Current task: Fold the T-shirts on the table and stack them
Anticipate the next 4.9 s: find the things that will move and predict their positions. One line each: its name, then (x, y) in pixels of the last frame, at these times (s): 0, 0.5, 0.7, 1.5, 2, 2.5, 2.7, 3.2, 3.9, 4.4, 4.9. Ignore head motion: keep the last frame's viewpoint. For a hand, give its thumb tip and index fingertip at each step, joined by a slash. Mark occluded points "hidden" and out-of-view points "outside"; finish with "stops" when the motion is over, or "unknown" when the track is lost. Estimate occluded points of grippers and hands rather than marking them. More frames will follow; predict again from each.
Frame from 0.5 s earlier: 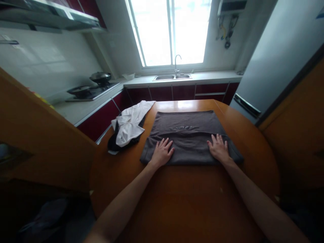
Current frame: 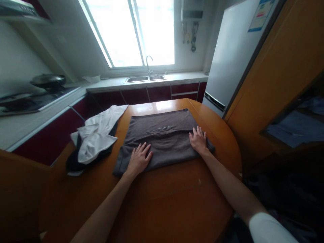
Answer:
left hand: (151, 152)/(150, 145) (151, 152)/(150, 145) (151, 152)/(150, 145) (151, 152)/(150, 145) (145, 151)/(145, 143) (127, 151)/(125, 144) (114, 159)/(113, 154) (113, 170)/(111, 177) (119, 176)/(117, 174) (115, 181)/(113, 182) (129, 168)/(129, 157)
right hand: (190, 134)/(194, 129) (201, 138)/(203, 131) (208, 133)/(209, 128) (196, 131)/(198, 125) (196, 134)/(196, 127) (195, 137)/(194, 131) (195, 137)/(194, 131) (196, 137)/(194, 131) (195, 137)/(195, 132) (194, 140)/(194, 135) (193, 139)/(193, 135)

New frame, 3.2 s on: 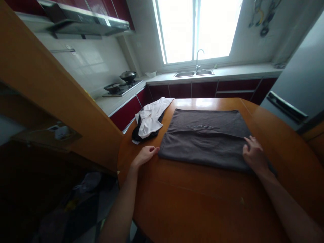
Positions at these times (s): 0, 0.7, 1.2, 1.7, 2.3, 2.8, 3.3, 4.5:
left hand: (158, 148)/(156, 153) (163, 154)/(160, 152) (159, 157)/(157, 157) (170, 151)/(170, 142) (177, 142)/(177, 135) (174, 139)/(174, 133) (168, 138)/(171, 133) (159, 155)/(164, 153)
right hand: (245, 145)/(244, 138) (243, 145)/(244, 139) (240, 147)/(240, 142) (240, 147)/(240, 142) (239, 146)/(244, 140) (244, 146)/(249, 141) (247, 157)/(250, 149) (274, 176)/(261, 168)

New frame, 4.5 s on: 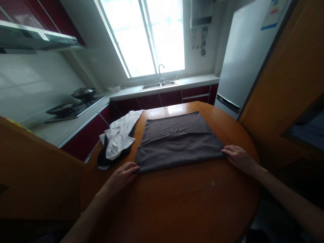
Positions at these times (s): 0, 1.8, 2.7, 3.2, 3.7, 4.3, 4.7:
dark gray T-shirt: (177, 140) (177, 169) (176, 159) stops
left hand: (135, 174)/(140, 169) (108, 165)/(113, 162) (134, 150)/(135, 150) (135, 151)/(135, 151) (177, 154)/(174, 144) (180, 155)/(177, 145) (180, 155)/(177, 145)
right hand: (229, 156)/(221, 153) (233, 139)/(230, 139) (208, 132)/(207, 131) (206, 132)/(206, 132) (183, 145)/(183, 137) (184, 145)/(185, 136) (196, 139)/(198, 132)

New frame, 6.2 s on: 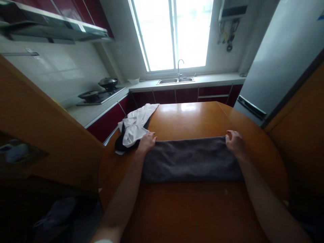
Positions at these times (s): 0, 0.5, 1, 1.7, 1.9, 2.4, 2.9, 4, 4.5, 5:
left hand: (157, 138)/(156, 134) (172, 142)/(170, 135) (173, 142)/(169, 135) (191, 154)/(189, 143) (191, 154)/(189, 144) (190, 153)/(189, 144) (190, 153)/(189, 144) (190, 154)/(189, 144) (191, 156)/(193, 146) (191, 156)/(192, 147)
right hand: (226, 136)/(225, 132) (211, 140)/(215, 135) (214, 138)/(217, 131) (195, 149)/(196, 140) stops

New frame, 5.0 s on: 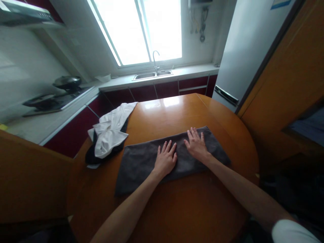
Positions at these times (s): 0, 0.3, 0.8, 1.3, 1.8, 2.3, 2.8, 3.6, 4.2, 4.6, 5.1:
dark gray T-shirt: (171, 158) (171, 158) (171, 158) (171, 158) (171, 158) (171, 158) (171, 158) (167, 159) (157, 162) (159, 159) (161, 160)
left hand: (176, 154)/(176, 144) (176, 153)/(176, 143) (180, 160)/(181, 149) (159, 156)/(159, 146) (147, 165)/(143, 154) (177, 144)/(172, 136) (176, 145)/(172, 136) (175, 144)/(172, 136) (179, 138)/(179, 129) (182, 148)/(179, 132) (177, 146)/(177, 132)
right hand: (186, 140)/(189, 131) (198, 135)/(202, 128) (185, 162)/(184, 150) (186, 162)/(184, 150) (186, 162)/(185, 151) (186, 162)/(184, 151) (202, 147)/(206, 138) (211, 138)/(212, 140) (181, 146)/(181, 134) (197, 137)/(193, 132) (192, 139)/(189, 134)

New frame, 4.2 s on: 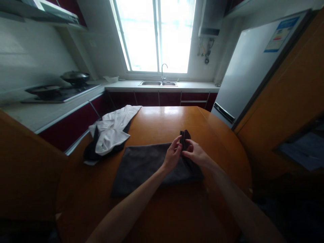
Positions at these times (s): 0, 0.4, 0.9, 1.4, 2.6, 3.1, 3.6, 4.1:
dark gray T-shirt: (159, 165) (161, 162) (163, 164) (148, 165) (143, 170) (143, 169) (147, 168) (147, 168)
left hand: (182, 145)/(182, 137) (182, 155)/(182, 140) (178, 152)/(179, 139) (140, 148)/(140, 135) (125, 165)/(127, 154) (126, 155)/(128, 145) (141, 154)/(142, 146) (142, 154)/(142, 145)
right hand: (182, 152)/(183, 141) (197, 146)/(194, 142) (193, 147)/(191, 142) (169, 183)/(166, 160) (173, 185)/(157, 179) (174, 186)/(155, 181) (168, 183)/(158, 172) (157, 146)/(162, 138)

